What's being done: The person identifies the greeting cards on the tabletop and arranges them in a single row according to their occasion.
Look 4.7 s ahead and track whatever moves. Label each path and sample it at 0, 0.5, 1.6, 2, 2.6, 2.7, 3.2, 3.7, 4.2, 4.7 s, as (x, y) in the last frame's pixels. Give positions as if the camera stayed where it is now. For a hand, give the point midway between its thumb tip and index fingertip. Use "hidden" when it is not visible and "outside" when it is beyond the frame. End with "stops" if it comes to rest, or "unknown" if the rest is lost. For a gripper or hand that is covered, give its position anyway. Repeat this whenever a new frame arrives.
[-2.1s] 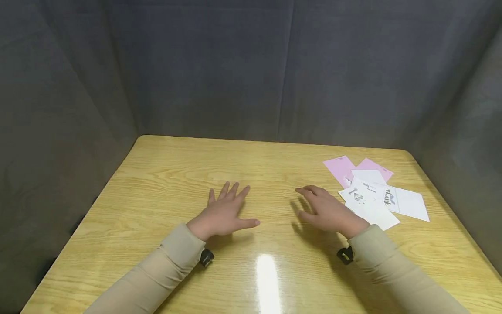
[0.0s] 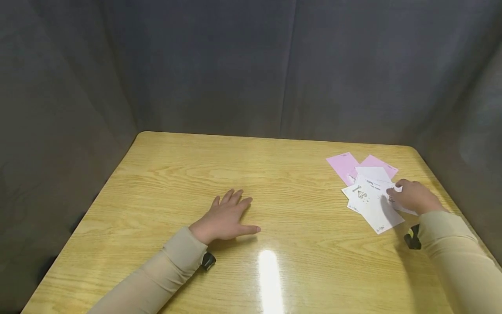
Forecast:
white greeting card with diamond design: (373, 206) (373, 206) (377, 195) (377, 196) (373, 190) (370, 188) (341, 197) (307, 217) (293, 218) (287, 218)
right hand: (386, 187) (374, 188) (375, 193) (378, 192) (377, 177) (374, 176) (345, 178) (305, 190) (288, 191) (282, 190)

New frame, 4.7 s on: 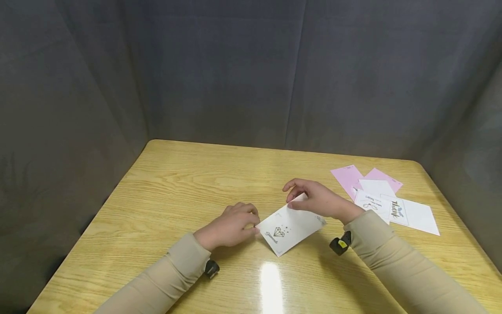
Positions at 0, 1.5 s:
white greeting card with diamond design: (290, 226) (274, 209)
left hand: (259, 227) (253, 214)
right hand: (286, 198) (281, 181)

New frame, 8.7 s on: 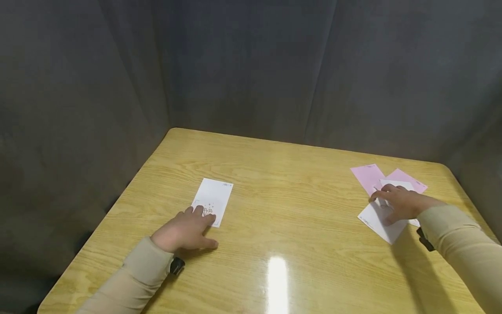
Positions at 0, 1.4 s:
white greeting card with heart lettering: (387, 215) (375, 199)
right hand: (373, 210) (373, 184)

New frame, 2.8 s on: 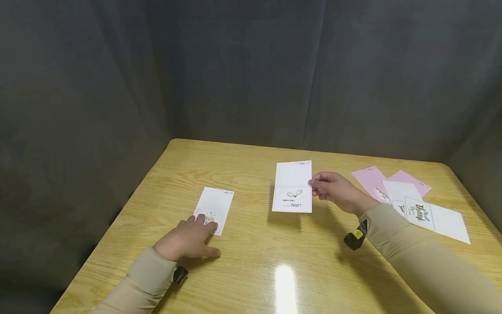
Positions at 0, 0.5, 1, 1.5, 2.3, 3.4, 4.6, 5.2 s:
white greeting card with heart lettering: (293, 187) (270, 204) (255, 212) (249, 213) stops
left hand: (222, 236) (221, 236) (221, 236) (221, 236) (221, 236) (222, 235) (231, 229) (237, 233)
right hand: (308, 183) (284, 198) (272, 208) (269, 211) (267, 212) (256, 211) (266, 205) (321, 196)

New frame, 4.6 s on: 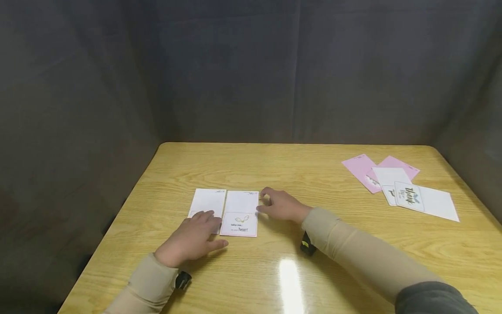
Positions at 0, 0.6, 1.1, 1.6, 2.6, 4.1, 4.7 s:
left hand: (226, 228) (232, 232) (234, 231) (237, 226) (237, 228) unknown
right hand: (260, 202) (314, 189) (346, 190) (351, 190) (357, 195) (410, 187) (406, 188)

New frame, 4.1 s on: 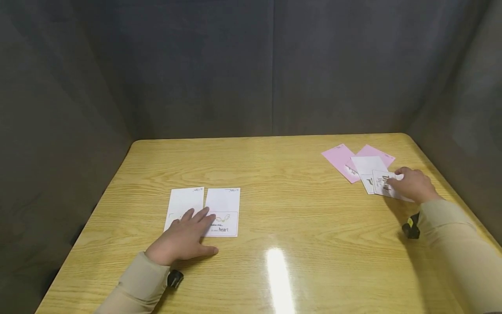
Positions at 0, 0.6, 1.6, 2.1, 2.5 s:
white thank-you card with blue bow: (403, 188) (401, 186) (396, 180) (394, 177) (379, 177)

